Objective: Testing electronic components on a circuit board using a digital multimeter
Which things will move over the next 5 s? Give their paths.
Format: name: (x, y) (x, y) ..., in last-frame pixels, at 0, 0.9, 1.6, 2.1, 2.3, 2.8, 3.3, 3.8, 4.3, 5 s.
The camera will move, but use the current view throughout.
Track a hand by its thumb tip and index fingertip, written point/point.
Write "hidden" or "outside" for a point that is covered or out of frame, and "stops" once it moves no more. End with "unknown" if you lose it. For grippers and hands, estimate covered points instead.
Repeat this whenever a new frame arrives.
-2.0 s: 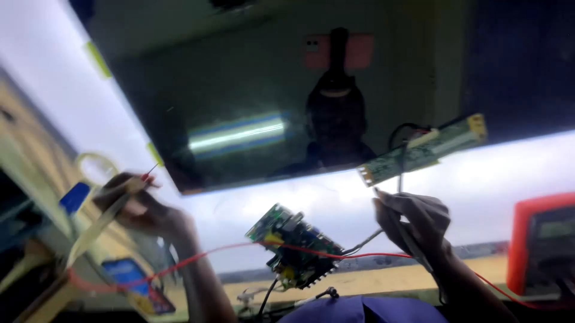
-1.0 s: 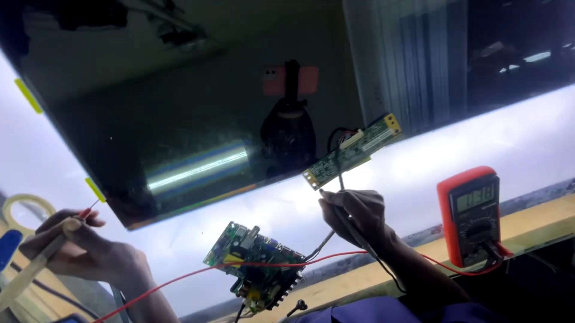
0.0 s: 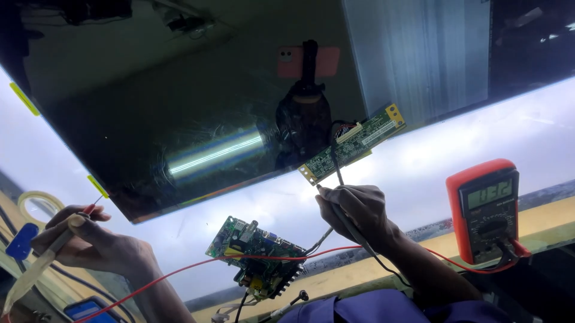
red multimeter probe with taped handle: (52, 249) (59, 243) (59, 246) (71, 231) (76, 227) (75, 228) (84, 218) (81, 222) (73, 229) (78, 225)
black-gray multimeter probe: (349, 226) (351, 225) (358, 228) (391, 205) (392, 205) (395, 199) (389, 201) stops
left hand: (68, 214)/(73, 225) (72, 214)/(71, 218) (74, 211)/(78, 221) (82, 204)/(87, 214) (88, 200)/(86, 214) (88, 201)/(73, 210) (94, 195)/(95, 205) (92, 196)/(90, 212) (87, 202)/(79, 223) (90, 199)/(82, 218)
right hand: (318, 195)/(326, 199) (319, 194)/(328, 199) (329, 202)/(331, 200) (368, 177)/(373, 175) (368, 177)/(372, 178) (370, 180)/(374, 178) (364, 179)/(369, 179) (364, 178)/(368, 176) (365, 180)/(366, 176) (364, 180)/(363, 176)

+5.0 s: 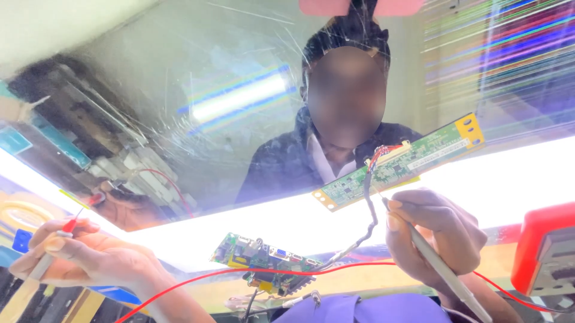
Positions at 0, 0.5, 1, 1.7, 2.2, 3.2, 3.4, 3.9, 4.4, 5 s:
red multimeter probe with taped handle: (41, 266) (43, 266) (42, 266) (30, 285) (15, 306) (24, 297) (22, 295) (26, 289) (23, 296) (16, 310)
black-gray multimeter probe: (433, 259) (435, 260) (433, 258) (438, 269) (436, 269) (442, 280) (439, 276) (442, 278) (441, 277) (435, 265)
left hand: (51, 234)/(49, 253) (48, 237)/(53, 254) (49, 236)/(54, 253) (39, 254)/(40, 260) (19, 279)/(47, 268) (27, 263)/(37, 264) (28, 262)/(35, 261) (28, 258)/(39, 259) (30, 259)/(41, 257) (29, 265)/(38, 263)
right hand: (398, 213)/(399, 208) (397, 212)/(399, 210) (398, 212)/(398, 209) (399, 209)/(398, 217) (403, 210)/(396, 218) (402, 221)/(399, 235) (402, 218)/(400, 237) (404, 221)/(403, 239) (404, 218)/(400, 236) (397, 215)/(395, 224)

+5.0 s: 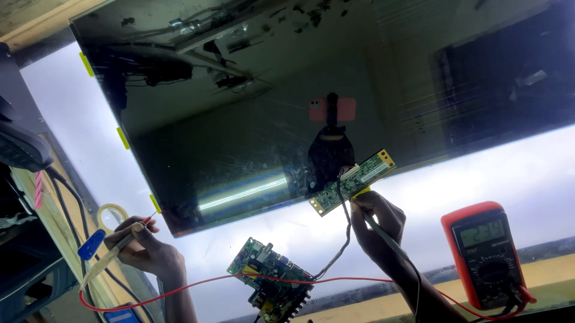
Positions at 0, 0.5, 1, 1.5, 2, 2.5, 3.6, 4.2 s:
red multimeter probe with taped handle: (113, 253) (121, 246) (128, 238) (130, 235) (134, 233) stops
left hand: (134, 222)/(134, 227) (138, 219)/(138, 227) (144, 211)/(144, 222) (145, 211)/(141, 222) (147, 210)/(146, 220) stops

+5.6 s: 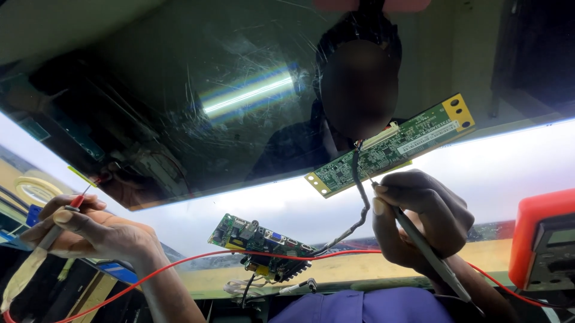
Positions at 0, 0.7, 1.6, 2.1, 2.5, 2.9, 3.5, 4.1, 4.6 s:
left hand: (57, 212)/(65, 220) (53, 214)/(61, 222) (55, 210)/(61, 225) (54, 209)/(64, 223) (53, 209)/(59, 219) (53, 208)/(62, 217) (53, 207)/(61, 217) (60, 207)/(52, 220) (56, 207)/(69, 217)

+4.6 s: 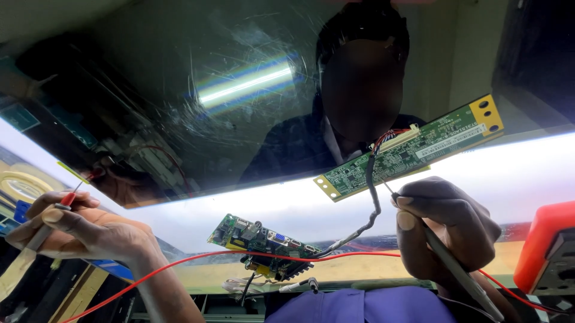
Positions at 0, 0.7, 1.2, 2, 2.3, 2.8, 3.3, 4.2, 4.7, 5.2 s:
red multimeter probe with taped handle: (32, 247) (33, 246) (32, 243) (41, 231) (35, 238) (13, 305) (210, 287) (254, 274) (265, 246) (272, 248)
black-gray multimeter probe: (445, 256) (444, 253) (444, 254) (513, 263) (501, 242) (494, 250) (481, 253) (476, 251) (469, 236) (468, 228)
left hand: (46, 209)/(61, 219) (43, 209)/(55, 219) (44, 210)/(48, 222) (40, 213)/(59, 223) (37, 217)/(50, 223) (33, 257)/(28, 270) (238, 272)/(234, 257) (306, 245)/(305, 238) (313, 224)/(311, 220) (320, 221)/(315, 212)
right hand: (408, 210)/(408, 203) (409, 208)/(409, 204) (408, 210)/(411, 201) (452, 225)/(459, 211) (459, 211)/(467, 185) (451, 206)/(461, 183) (438, 210)/(434, 192) (432, 211)/(436, 182) (428, 203)/(443, 179) (428, 190)/(455, 180)

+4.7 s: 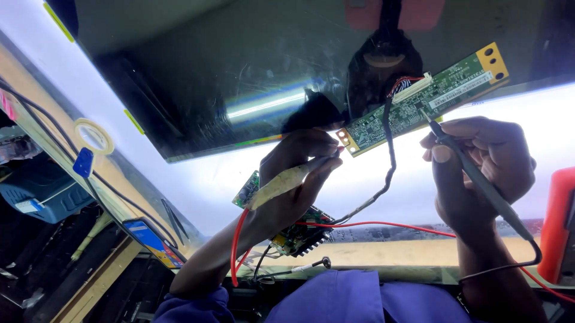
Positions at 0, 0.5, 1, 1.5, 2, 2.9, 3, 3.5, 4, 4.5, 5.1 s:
red multimeter probe with taped handle: (292, 177) (298, 177) (299, 179) (298, 187) (297, 186) (293, 188) (293, 189) (295, 186) (297, 186) (297, 187) (300, 179)
black-gray multimeter probe: (478, 177) (478, 173) (488, 178) (474, 179) (474, 179) (477, 185) (475, 183) (474, 178) (471, 180) (468, 180) (465, 184)
left hand: (335, 161)/(334, 155) (342, 156)/(339, 148) (345, 154)/(334, 146) (344, 152)/(330, 150) (341, 157)/(336, 147) (331, 157)/(332, 154) (333, 155)/(335, 150) (344, 151)/(343, 151) (345, 150)/(343, 149) (344, 152)/(343, 153) (335, 158)/(337, 157)
right hand: (440, 145)/(455, 130) (441, 140)/(467, 132) (442, 150)/(449, 142) (432, 149)/(437, 142) (431, 145)/(433, 141) (423, 142)/(422, 140) (420, 144)/(421, 137) (428, 145)/(426, 139) (419, 148)/(422, 138) (416, 142)/(418, 134) (415, 144)/(421, 137)

